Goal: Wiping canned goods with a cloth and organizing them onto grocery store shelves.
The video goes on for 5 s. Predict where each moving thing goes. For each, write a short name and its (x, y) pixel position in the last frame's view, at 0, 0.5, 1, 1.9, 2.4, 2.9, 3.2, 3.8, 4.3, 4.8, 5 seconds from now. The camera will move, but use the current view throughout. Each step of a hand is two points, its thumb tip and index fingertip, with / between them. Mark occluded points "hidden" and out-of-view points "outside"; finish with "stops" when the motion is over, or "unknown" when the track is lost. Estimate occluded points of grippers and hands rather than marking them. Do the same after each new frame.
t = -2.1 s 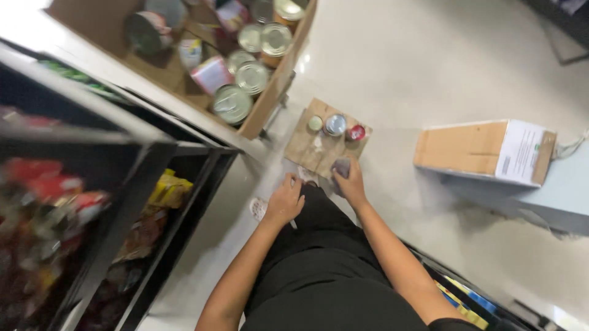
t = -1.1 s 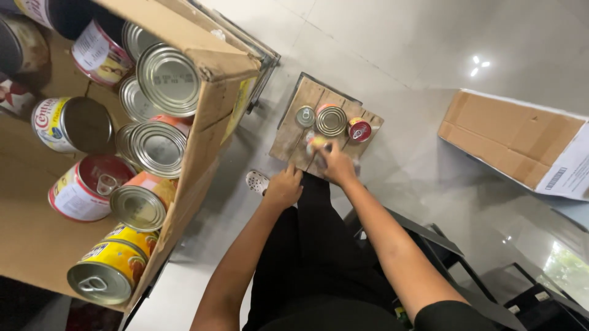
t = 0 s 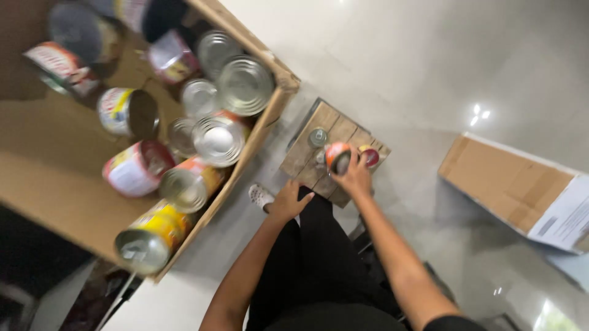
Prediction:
grey-purple cloth: (342, 164) (327, 239) outside outside outside outside outside outside outside outside outside
large orange-label can: (338, 157) (282, 246) outside outside outside outside outside outside outside outside outside
left hand: (312, 195)/(304, 181) (273, 229)/(291, 220) outside outside outside outside outside outside outside outside outside
right hand: (330, 174)/(350, 144) (303, 256)/(310, 210) outside outside outside outside outside outside outside outside outside

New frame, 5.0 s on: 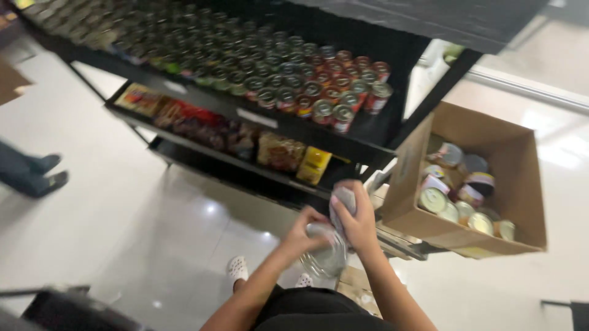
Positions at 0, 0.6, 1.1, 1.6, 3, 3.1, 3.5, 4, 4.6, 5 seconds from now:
grey-purple cloth: (343, 204) (375, 203) (350, 205) (338, 186) (369, 129) (361, 133) (377, 197) (387, 309) (396, 318) (372, 303)
large orange-label can: (323, 248) (343, 209) (337, 192) (323, 162) (357, 126) (359, 129) (376, 128) stops
left hand: (330, 233)/(322, 220) (339, 194)/(327, 193) (342, 201)/(333, 171) (309, 161)/(318, 144) (364, 143)/(371, 126) (358, 152)/(358, 137) (358, 159)/(367, 145) (367, 279)/(377, 278) (349, 296)/(351, 289) (354, 303)/(357, 296)
right hand: (333, 199)/(339, 193) (351, 221)/(365, 191) (339, 218)/(355, 182) (328, 198)/(334, 168) (361, 133)/(384, 115) (356, 137)/(376, 120) (373, 196)/(391, 190) (393, 303)/(401, 304) (394, 315)/(411, 321) (364, 310)/(382, 302)

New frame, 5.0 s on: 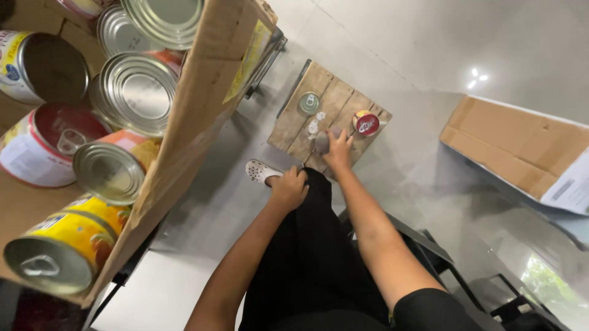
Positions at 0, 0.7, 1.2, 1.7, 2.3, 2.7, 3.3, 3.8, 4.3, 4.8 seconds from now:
grey-purple cloth: (324, 143) (300, 263) outside outside outside outside outside outside outside outside
silver-top can with red, yellow and white label: (316, 165) (288, 233) (138, 322) outside outside outside outside outside outside outside
left hand: (307, 189)/(303, 181) (279, 242)/(304, 238) outside outside outside outside outside outside outside outside
right hand: (326, 157)/(327, 130) (294, 281)/(297, 237) outside outside outside outside outside outside outside outside

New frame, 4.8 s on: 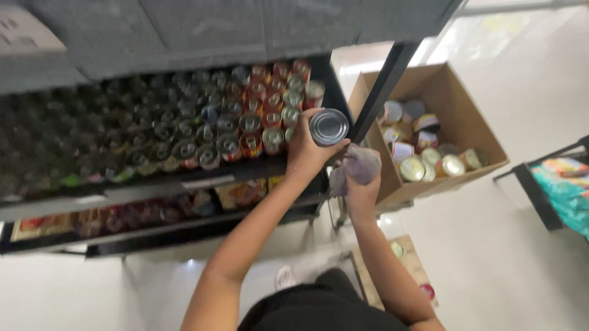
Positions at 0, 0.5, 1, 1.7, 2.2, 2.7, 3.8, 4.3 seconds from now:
grey-purple cloth: (355, 168) (332, 143) (349, 173) (425, 293) (418, 290) (407, 278) (396, 203) (344, 168)
silver-top can with red, yellow and white label: (328, 128) (325, 125) (310, 121) stops
red-top can with pull tab: (427, 291) (427, 291) (427, 291) (427, 291) (427, 291) (416, 275) (386, 230) (321, 218)
left hand: (348, 143)/(320, 110) (316, 123)/(311, 115) (333, 154)/(327, 134) (383, 265)/(387, 254) (374, 274)/(374, 265) (378, 277)/(377, 267) (388, 254)/(380, 186) (337, 246)/(311, 176)
right hand: (342, 164)/(356, 151) (322, 147)/(329, 130) (335, 174)/(355, 154) (419, 286)/(445, 289) (416, 284)/(432, 291) (402, 273)/(421, 272) (391, 191)/(382, 193) (337, 169)/(335, 162)

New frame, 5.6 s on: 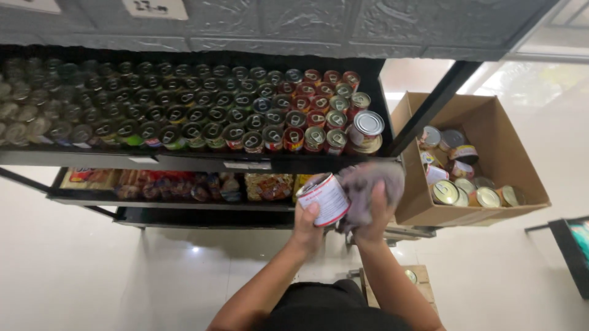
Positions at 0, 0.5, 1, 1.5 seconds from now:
grey-purple cloth: (370, 190) (352, 189) (337, 190) (383, 211)
red-top can with pull tab: (323, 200) (325, 189) (303, 184) (324, 175)
left hand: (314, 207)/(324, 179) (313, 179)/(323, 171) (298, 178)/(300, 167) (303, 166)/(320, 162)
right hand: (369, 194)/(362, 174) (334, 184)/(348, 174) (326, 202)/(327, 162) (418, 212)/(372, 191)

